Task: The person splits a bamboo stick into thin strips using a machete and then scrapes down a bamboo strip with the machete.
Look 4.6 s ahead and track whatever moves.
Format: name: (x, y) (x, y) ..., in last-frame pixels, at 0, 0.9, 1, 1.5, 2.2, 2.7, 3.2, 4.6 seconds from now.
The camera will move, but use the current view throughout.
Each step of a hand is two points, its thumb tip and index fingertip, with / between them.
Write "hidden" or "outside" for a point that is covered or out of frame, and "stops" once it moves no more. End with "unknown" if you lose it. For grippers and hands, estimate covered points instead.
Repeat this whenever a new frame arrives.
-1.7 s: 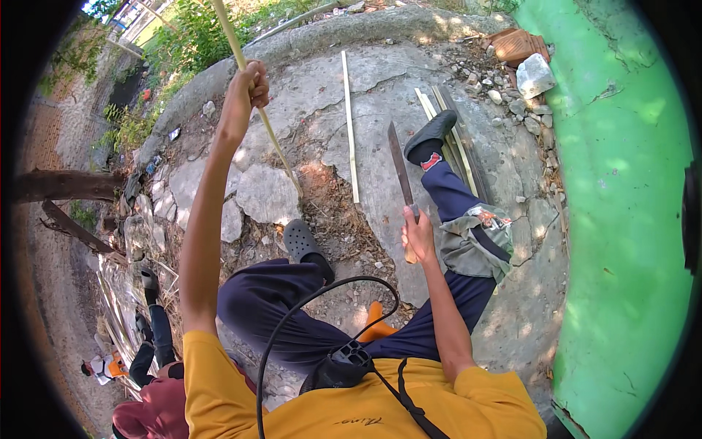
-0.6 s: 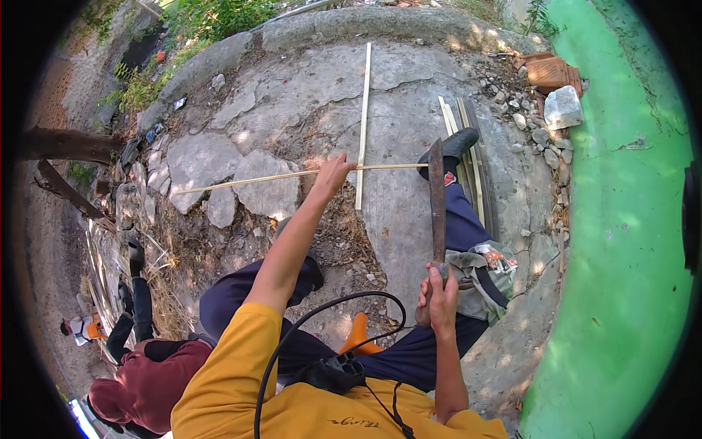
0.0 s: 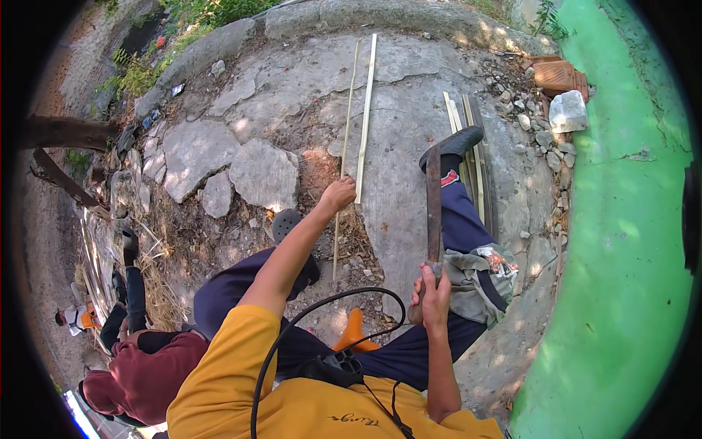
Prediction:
machete: (433, 225) (431, 230) (429, 228) (437, 234) (469, 261) (495, 309) (470, 286) (510, 288)
thin bamboo strip: (344, 158) (318, 210) stops
long bamboo stick: (366, 116) (372, 118) (370, 117) (352, 94) (374, 102) (443, 216) (439, 231) (434, 115)
left hand: (349, 194)/(345, 195) (369, 203)/(357, 198) (365, 203)/(355, 199) (334, 148)/(325, 147) (349, 83)/(348, 24) (442, 305)/(449, 303) (439, 312)/(443, 305) (457, 140)/(425, 155)
right hand: (427, 265)/(421, 266) (423, 267)/(421, 267) (422, 265)/(418, 267) (427, 267)/(424, 269) (445, 320)/(439, 308) (437, 399)/(438, 374) (422, 395)/(432, 368) (441, 375)/(466, 346)

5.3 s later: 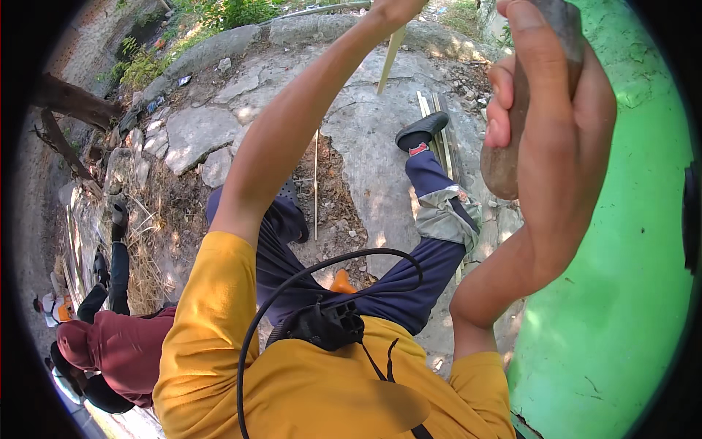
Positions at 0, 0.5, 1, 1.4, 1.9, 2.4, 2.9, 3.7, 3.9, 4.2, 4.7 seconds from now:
machete: (543, 44) (533, 61) (474, 36) (478, 37) (504, 33) (589, 14) outside outside (437, 21) (440, 23) (422, 31)
long bamboo stick: (395, 42) (388, 41) (403, 50) (398, 58) (406, 51) (394, 40) (393, 45) (372, 47) (383, 45) (391, 38) (372, 46)
left hand: outside/(424, 3) outside (430, 54)/(412, 68) (417, 62)/(400, 81) (391, 90)/(380, 60) (313, 128)/(301, 111) (305, 121)/(291, 112) (303, 119)/(291, 117) (305, 119)/(293, 119) (308, 126)/(302, 125) (311, 121)/(305, 117)
right hand: (517, 14)/(508, 50) outside (468, 83)/(462, 105) (483, 84)/(470, 106) (499, 54)/(491, 74) outside outside/(497, 9) outside (431, 24)/(433, 45) (440, 29)/(437, 49) (418, 40)/(422, 61)

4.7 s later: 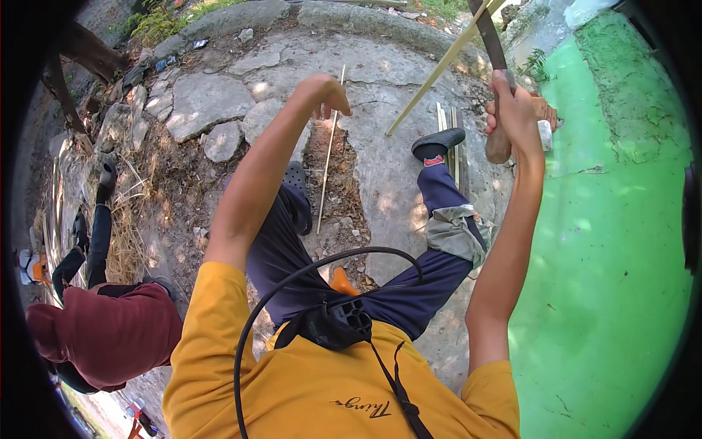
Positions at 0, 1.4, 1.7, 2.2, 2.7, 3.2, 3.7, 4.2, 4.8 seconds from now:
machete: (499, 64) (457, 85) (484, 70) (443, 82) (480, 69) (476, 88) (429, 121) (430, 126) (496, 64)
long bamboo stick: (448, 60) (432, 67) (444, 52) (427, 68) (454, 40) (462, 50) (441, 73) (441, 77) (454, 51)
left hand: (349, 113)/(340, 106) (340, 111)/(328, 108) (339, 112)/(325, 112) (337, 115)/(321, 114) (333, 111)/(319, 110) (337, 112)/(322, 111) (340, 110)/(326, 107) (339, 107)/(326, 105) (348, 106)/(335, 102)
right hand: (495, 71)/(489, 90) (453, 94)/(451, 113) (485, 83)/(477, 101) (441, 89)/(440, 107) (475, 84)/(467, 97) (478, 101)/(466, 115) (428, 126)/(424, 141) (429, 135)/(426, 147) (493, 84)/(484, 96)

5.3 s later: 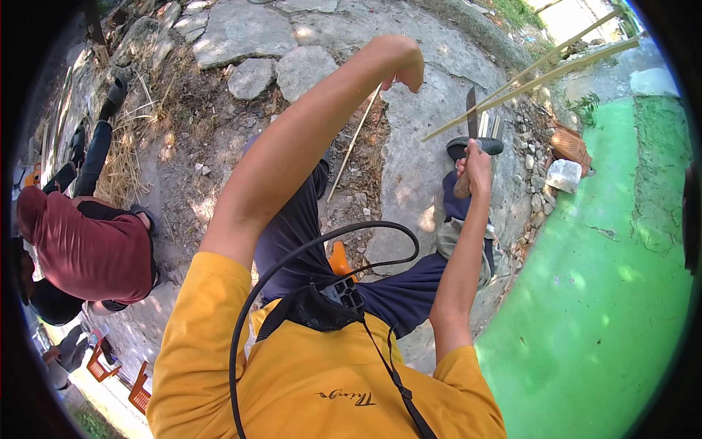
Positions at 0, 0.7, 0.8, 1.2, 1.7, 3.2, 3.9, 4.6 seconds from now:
machete: (473, 132) (453, 136) (453, 138) (444, 141) (512, 129) (430, 144) (459, 132) (437, 152)
long bamboo stick: (521, 75) (505, 60) (508, 60) (511, 44) (545, 81) (518, 65) (521, 69) (521, 71)
left hand: (410, 88)/(397, 73) (493, 35)/outside (512, 28)/outside (560, 40)/(550, 21) outside outside (589, 21)/(573, 11) (553, 53)/outside
right hand: (472, 137)/(465, 150) (448, 143)/(444, 156) (449, 148)/(445, 160) (439, 152)/(439, 160) (506, 137)/(494, 148) (431, 157)/(432, 164) (451, 148)/(451, 155) (429, 160)/(426, 166)

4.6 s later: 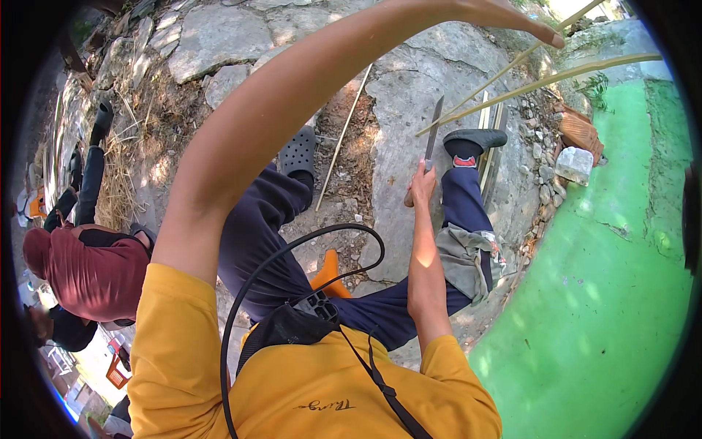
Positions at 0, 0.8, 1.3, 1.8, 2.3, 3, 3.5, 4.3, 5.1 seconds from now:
machete: (430, 148) (417, 146) (423, 150) (419, 154) (416, 149) (439, 155) (405, 169) (551, 275) hidden
long bamboo stick: (518, 59) (491, 28) (506, 58) (536, 65) (494, 57) outside outside (463, 51) (454, 74)
left hand: (559, 36)/outside outside (559, 8)/(556, 24) (623, 56)/outside (572, 20)/(560, 32) unknown
right hand: (421, 157)/(419, 164) (409, 155)/(411, 161) (415, 161)/(413, 167) (412, 163)/(413, 169) (411, 159)/(410, 166) (432, 167)/(422, 172) (399, 180)/(397, 185) (537, 288)/(527, 274) (414, 273)/(420, 277)

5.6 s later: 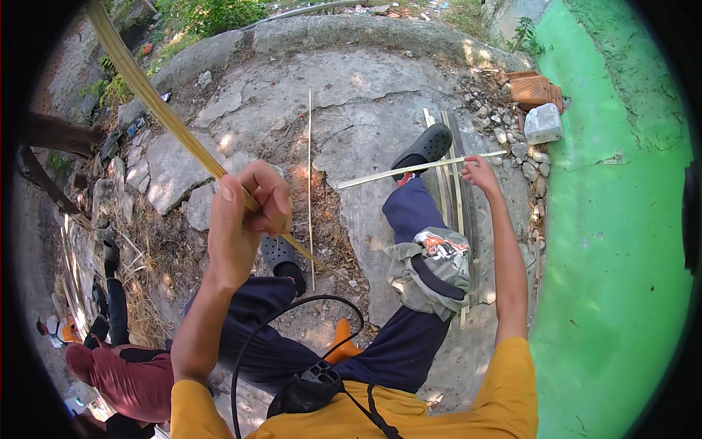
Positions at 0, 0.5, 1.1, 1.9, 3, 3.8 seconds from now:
machete: hidden hidden hidden (438, 285) (533, 325) (481, 249)
long bamboo stick: (233, 187) (207, 188) (210, 181) (234, 171) (201, 202) (270, 239)
pale flat bamboo strip: (422, 166) (425, 168) (467, 108) hidden hidden hidden
left hand: (214, 168)/(281, 203) (184, 176)/(255, 199) (191, 170)/(263, 188) (229, 166)/(269, 164) (183, 166)/(188, 143) (148, 218)/(223, 229)
right hand: (464, 161)/(464, 157) (368, 179)/(390, 179) (440, 116)/(440, 116) (427, 302)/(441, 305) (515, 332)/(506, 339) (453, 283)/(448, 284)

